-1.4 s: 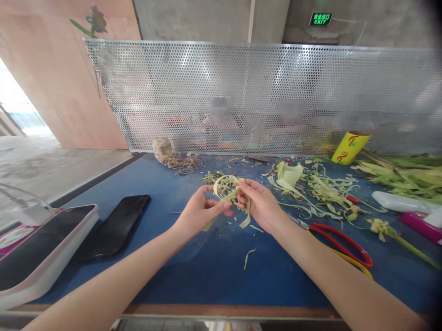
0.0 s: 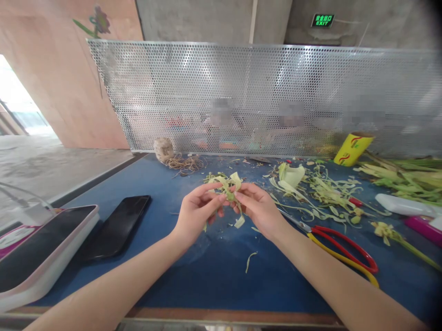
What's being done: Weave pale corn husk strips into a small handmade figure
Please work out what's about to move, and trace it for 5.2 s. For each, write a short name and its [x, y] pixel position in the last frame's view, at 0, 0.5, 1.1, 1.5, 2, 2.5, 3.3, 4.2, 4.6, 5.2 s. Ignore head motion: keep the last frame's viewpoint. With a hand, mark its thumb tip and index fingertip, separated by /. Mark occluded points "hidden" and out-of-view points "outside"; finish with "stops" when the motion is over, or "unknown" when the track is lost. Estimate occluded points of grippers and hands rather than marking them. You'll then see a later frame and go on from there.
pale woven corn husk strips: [229, 192] [230, 194] [231, 197] [228, 198] [235, 203] [228, 196] [223, 197] [227, 197] stops
left hand: [227, 197]/[222, 187] [229, 196]/[234, 203] [228, 198]/[223, 202] [226, 192]/[227, 208] [237, 210]/[233, 218] [228, 195]/[232, 193] [221, 188]/[220, 200] [232, 210]/[226, 192] [233, 207]/[231, 194] [236, 204]/[231, 201]
right hand: [236, 195]/[232, 191] [233, 196]/[232, 192] [235, 197]/[238, 191] [233, 196]/[229, 203] [242, 188]/[247, 192] [226, 207]/[222, 187] [227, 203]/[227, 209] [230, 199]/[229, 202] [236, 191]/[231, 199] [231, 197]/[228, 194]

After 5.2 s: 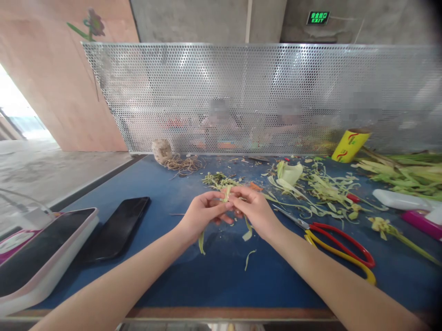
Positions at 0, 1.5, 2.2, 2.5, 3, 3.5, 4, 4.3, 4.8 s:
left hand: [233, 204]/[229, 201] [228, 201]/[224, 203] [225, 196]/[224, 206] [219, 190]/[226, 194] [227, 208]/[231, 183] [235, 213]/[229, 183] [223, 193]/[228, 194] [235, 213]/[223, 186] [239, 220]/[220, 184]
right hand: [229, 196]/[226, 194] [227, 195]/[229, 207] [236, 189]/[241, 196] [224, 203]/[224, 198] [227, 199]/[230, 193] [230, 196]/[232, 201] [222, 204]/[225, 214] [233, 189]/[225, 200] [228, 198]/[225, 194]

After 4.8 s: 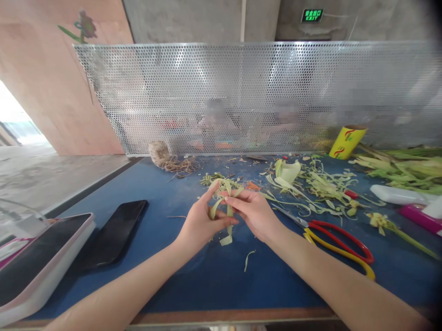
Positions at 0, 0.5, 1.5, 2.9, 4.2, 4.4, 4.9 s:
pale woven corn husk strips: [226, 191] [228, 194] [225, 199] [226, 198] [226, 201] stops
left hand: [238, 221]/[217, 184] [229, 205]/[215, 183] [224, 197]/[226, 203] [224, 203]/[222, 201] [222, 208]/[226, 208] [225, 212]/[229, 215] [226, 211]/[226, 215]
right hand: [226, 199]/[222, 195] [230, 192]/[229, 193] [232, 199]/[226, 203] [229, 195]/[230, 200] [235, 199]/[236, 203] [234, 199]/[236, 200] [231, 202]/[232, 193]

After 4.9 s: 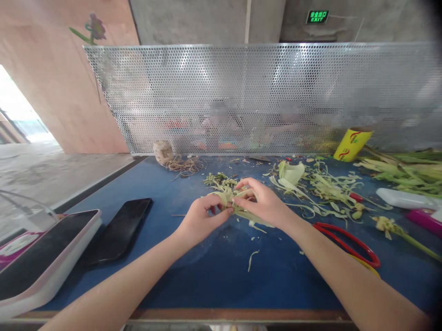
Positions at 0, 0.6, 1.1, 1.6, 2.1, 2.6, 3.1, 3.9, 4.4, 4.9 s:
pale woven corn husk strips: [231, 201] [229, 201] [235, 206] [243, 212] [241, 210] [233, 216] [229, 214] [226, 210] [222, 211] [224, 199]
left hand: [230, 210]/[230, 214] [235, 214]/[226, 223] [240, 225]/[239, 229] [243, 230]/[238, 230] [241, 220]/[236, 233] [237, 211]/[236, 221] [236, 210]/[237, 222] [230, 213]/[230, 225] [226, 220]/[226, 229] [223, 200]/[230, 201]
right hand: [235, 201]/[237, 192] [241, 196]/[232, 190] [232, 207]/[236, 199] [242, 194]/[242, 214] [246, 191]/[244, 190] [240, 213]/[234, 215] [236, 213]/[236, 216] [239, 212]/[234, 221] [233, 218]/[227, 226] [231, 216]/[233, 208]

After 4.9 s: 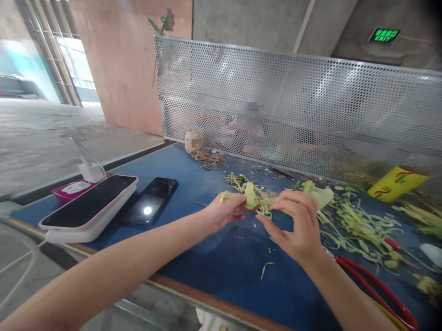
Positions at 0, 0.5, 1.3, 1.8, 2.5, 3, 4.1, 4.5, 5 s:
pale woven corn husk strips: [254, 199] [252, 198] [260, 195] [255, 194] [258, 194] [263, 209] [253, 200] [256, 204] [258, 203]
left hand: [253, 200]/[258, 202] [253, 197]/[257, 205] [254, 200]/[261, 194] [258, 197]/[260, 192] [257, 197]/[254, 190] [269, 220]/[265, 223] [255, 193]/[254, 199] [261, 206]/[254, 208] [259, 193]/[261, 205]
right hand: [261, 217]/[266, 210] [252, 210]/[250, 218] [265, 207]/[270, 222] [253, 216]/[256, 230] [269, 209]/[273, 232] [267, 203]/[267, 211] [262, 210]/[257, 223] [263, 208]/[258, 221] [271, 215]/[263, 219]

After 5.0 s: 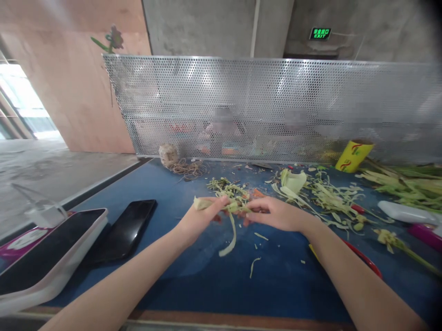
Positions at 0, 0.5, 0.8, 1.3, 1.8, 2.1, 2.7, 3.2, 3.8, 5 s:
pale woven corn husk strips: [233, 207] [234, 199] [236, 198] [241, 200] [238, 197] [232, 197] [238, 198] [241, 200] [237, 202] [240, 206]
left hand: [230, 198]/[236, 208] [234, 203]/[238, 191] [229, 199]/[235, 193] [230, 203]/[238, 198] [241, 219]/[232, 184] [239, 214]/[220, 180] [237, 210]/[217, 180] [233, 203]/[226, 197] [240, 213]/[237, 204] [242, 213]/[243, 211]
right hand: [247, 216]/[242, 220] [229, 212]/[227, 204] [234, 208]/[232, 208] [245, 194]/[248, 199] [247, 192]/[243, 191] [237, 201]/[233, 200] [241, 199]/[241, 198] [247, 193]/[245, 195] [240, 202]/[237, 204] [241, 201]/[242, 201]

